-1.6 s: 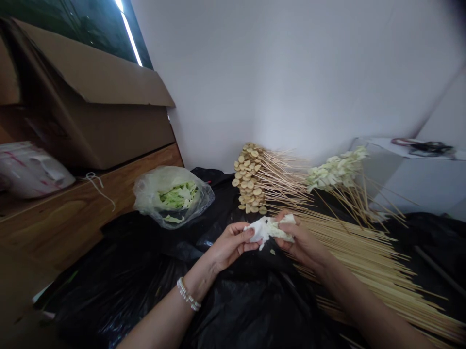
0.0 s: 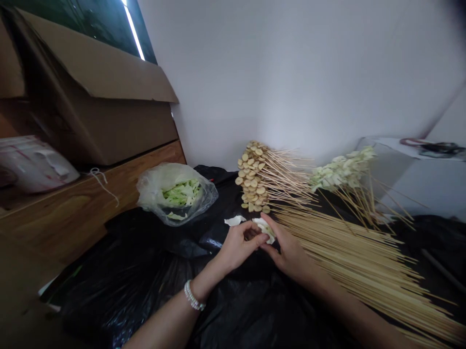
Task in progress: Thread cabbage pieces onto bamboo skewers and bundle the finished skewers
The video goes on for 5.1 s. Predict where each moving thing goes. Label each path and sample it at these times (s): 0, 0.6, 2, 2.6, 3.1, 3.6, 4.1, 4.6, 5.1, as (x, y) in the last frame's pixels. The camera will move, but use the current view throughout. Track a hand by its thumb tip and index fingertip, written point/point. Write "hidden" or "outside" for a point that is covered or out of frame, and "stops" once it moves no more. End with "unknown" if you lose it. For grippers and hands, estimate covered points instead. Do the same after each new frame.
left hand: (268, 236)/(263, 237) (252, 229)/(255, 227) (268, 235)/(263, 240) (265, 236)/(263, 237) (256, 219)/(257, 231) (266, 234)/(256, 231) (259, 232)/(259, 235) stops
right hand: (264, 243)/(261, 215) (273, 225)/(269, 214) (261, 243)/(257, 221) (262, 243)/(258, 221) (265, 239)/(258, 223) (263, 240)/(257, 226) (264, 239)/(258, 228) (270, 231)/(263, 232) (274, 226)/(267, 227)

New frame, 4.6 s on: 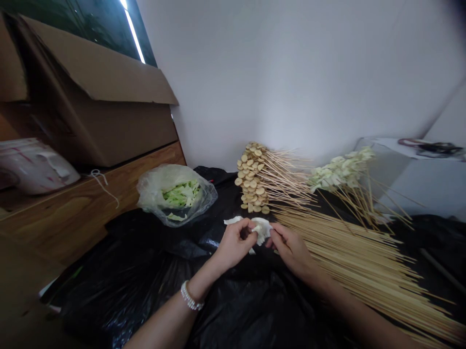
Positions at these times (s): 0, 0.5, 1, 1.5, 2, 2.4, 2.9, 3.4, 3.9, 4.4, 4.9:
pale cabbage chunk: (261, 229) (265, 227) (264, 221) (265, 230) (266, 235) (267, 238) (266, 244) (270, 247) (278, 222) (260, 232) (246, 218)
left hand: (257, 233)/(256, 235) (258, 234)/(257, 235) (250, 218)/(248, 223) (266, 232)/(258, 231) (268, 236)/(262, 237) (266, 238)/(262, 239) (266, 232)/(263, 243) (270, 241)/(265, 246) (242, 215)/(244, 220) (261, 228)/(258, 231) (243, 217)/(240, 215)
right hand: (269, 232)/(262, 233) (273, 226)/(267, 227) (273, 226)/(266, 226) (268, 229)/(266, 232) (266, 235)/(266, 237) (268, 237)/(272, 239) (266, 233)/(269, 243) (268, 230)/(265, 244) (277, 220)/(271, 218) (262, 241)/(258, 221) (281, 236)/(279, 240)

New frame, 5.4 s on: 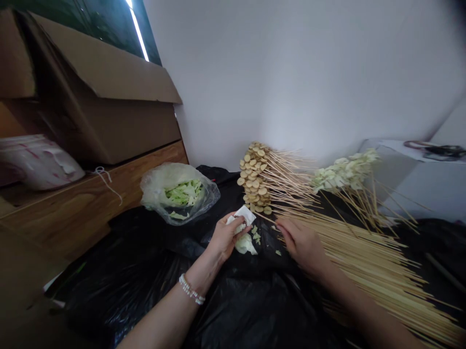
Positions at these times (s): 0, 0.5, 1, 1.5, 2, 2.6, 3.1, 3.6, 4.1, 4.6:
pale cabbage chunk: (245, 215) (248, 218) (251, 222) (272, 226) (268, 224) (264, 228) (266, 227) (268, 226) (266, 225) (263, 229)
crinkled cabbage piece: (236, 225) (235, 223) (239, 224) (242, 226) (244, 217) (245, 215) (250, 211) (255, 215) (261, 223) (258, 226)
bamboo skewer: (274, 222) (273, 227) (272, 230) (275, 227) (274, 226) (270, 229) stops
left hand: (246, 218)/(242, 215) (251, 219)/(248, 214) (255, 225)/(259, 217) (241, 210)/(249, 212) (248, 221)/(245, 211) (242, 212)/(242, 211) (246, 214)/(242, 212) (252, 220)/(249, 217) (261, 226)/(257, 223) (237, 217)/(245, 207)
right hand: (280, 229)/(273, 226) (278, 232)/(272, 228) (277, 236)/(268, 235) (279, 230)/(273, 229) (278, 232)/(268, 226) (277, 236)/(266, 225) (275, 234)/(271, 234) (276, 235)/(274, 239) (274, 235)/(272, 240) (273, 236)/(268, 237)

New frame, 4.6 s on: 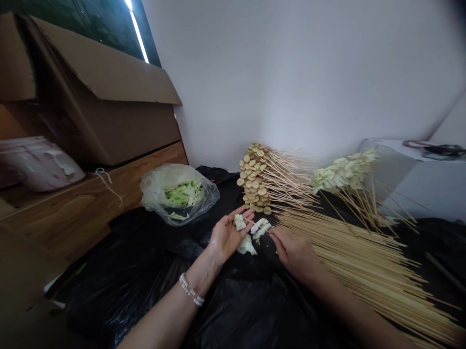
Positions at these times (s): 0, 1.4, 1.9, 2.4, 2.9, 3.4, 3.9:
left hand: (236, 217)/(244, 207) (246, 216)/(244, 215) (253, 219)/(251, 219) (247, 227)/(251, 225) (246, 232)/(254, 228) (242, 217)/(245, 213) (248, 216)/(245, 212)
right hand: (273, 236)/(268, 237) (273, 235)/(267, 236) (274, 234)/(267, 235) (278, 229)/(273, 228) (276, 231)/(272, 231) (277, 231)/(272, 231) (275, 233)/(269, 234)

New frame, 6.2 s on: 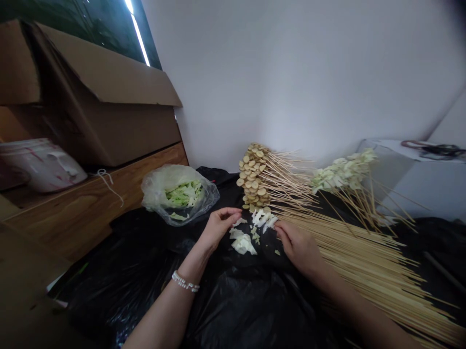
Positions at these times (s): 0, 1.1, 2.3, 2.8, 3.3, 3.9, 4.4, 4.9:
pale cabbage chunk: (269, 222) (266, 228) (267, 229) (268, 226) (263, 228) (266, 188) (330, 177) (328, 177)
crinkled cabbage piece: (263, 218) (261, 222) (262, 224) (262, 222) (257, 223) (259, 186) hidden hidden
small white cabbage piece: (235, 234) (241, 213) (251, 216) (253, 214) (247, 219) (250, 182) (317, 176) hidden
bamboo skewer: (275, 225) (273, 229) (274, 230) (274, 229) (270, 230) (289, 200) (347, 190) hidden
left hand: (243, 216)/(242, 212) (244, 215)/(240, 211) (253, 224)/(251, 218) (251, 218)/(252, 216) (249, 217)/(246, 220) (232, 205)/(234, 205) (245, 214)/(244, 215) (247, 216)/(246, 217)
right hand: (278, 229)/(272, 229) (276, 232)/(271, 232) (276, 233)/(271, 235) (276, 232)/(272, 236) (273, 233)/(268, 235) (321, 219)/(311, 218) (353, 194)/(347, 191) (348, 203)/(342, 192)

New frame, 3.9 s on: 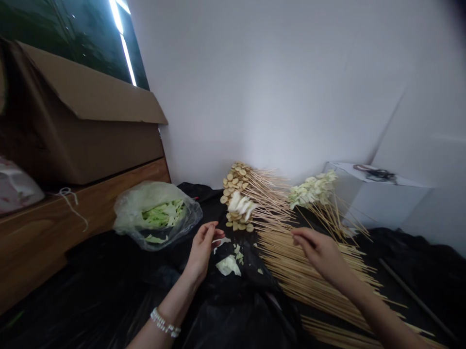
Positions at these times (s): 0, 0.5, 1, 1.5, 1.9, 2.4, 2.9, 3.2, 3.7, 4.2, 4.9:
pale cabbage chunk: (248, 208) (304, 195) stops
pale green cabbage leaf: (229, 266) (229, 266) (229, 266) (229, 266) (229, 266) (229, 266) (229, 266) (229, 266) (229, 266) (233, 258) (231, 252)
small white cabbage piece: (234, 202) (294, 194) hidden hidden hidden hidden hidden hidden hidden hidden hidden
bamboo skewer: (270, 218) (319, 206) hidden hidden hidden hidden hidden hidden hidden hidden hidden
bamboo skewer: hidden hidden hidden hidden hidden (275, 236) (264, 240) (263, 240) (260, 242) (260, 241) (254, 244)
left hand: (216, 225)/(218, 225) (228, 233)/(227, 235) (230, 235)/(229, 237) (230, 236)/(229, 238) (230, 235)/(228, 236) (224, 231)/(224, 234) (232, 249)/(229, 252) (234, 265)/(231, 260) (232, 250)/(234, 242) (237, 259)/(239, 253) (232, 238)/(234, 235)
right hand: (298, 236)/(290, 235) (324, 210)/(319, 207) (321, 218)/(315, 208) (286, 226)/(283, 230) (286, 242)/(284, 248) (280, 240)/(278, 240) (272, 247)/(265, 243) (271, 248)/(263, 244) (268, 249)/(259, 240) (268, 249)/(258, 239) (263, 253)/(253, 242)

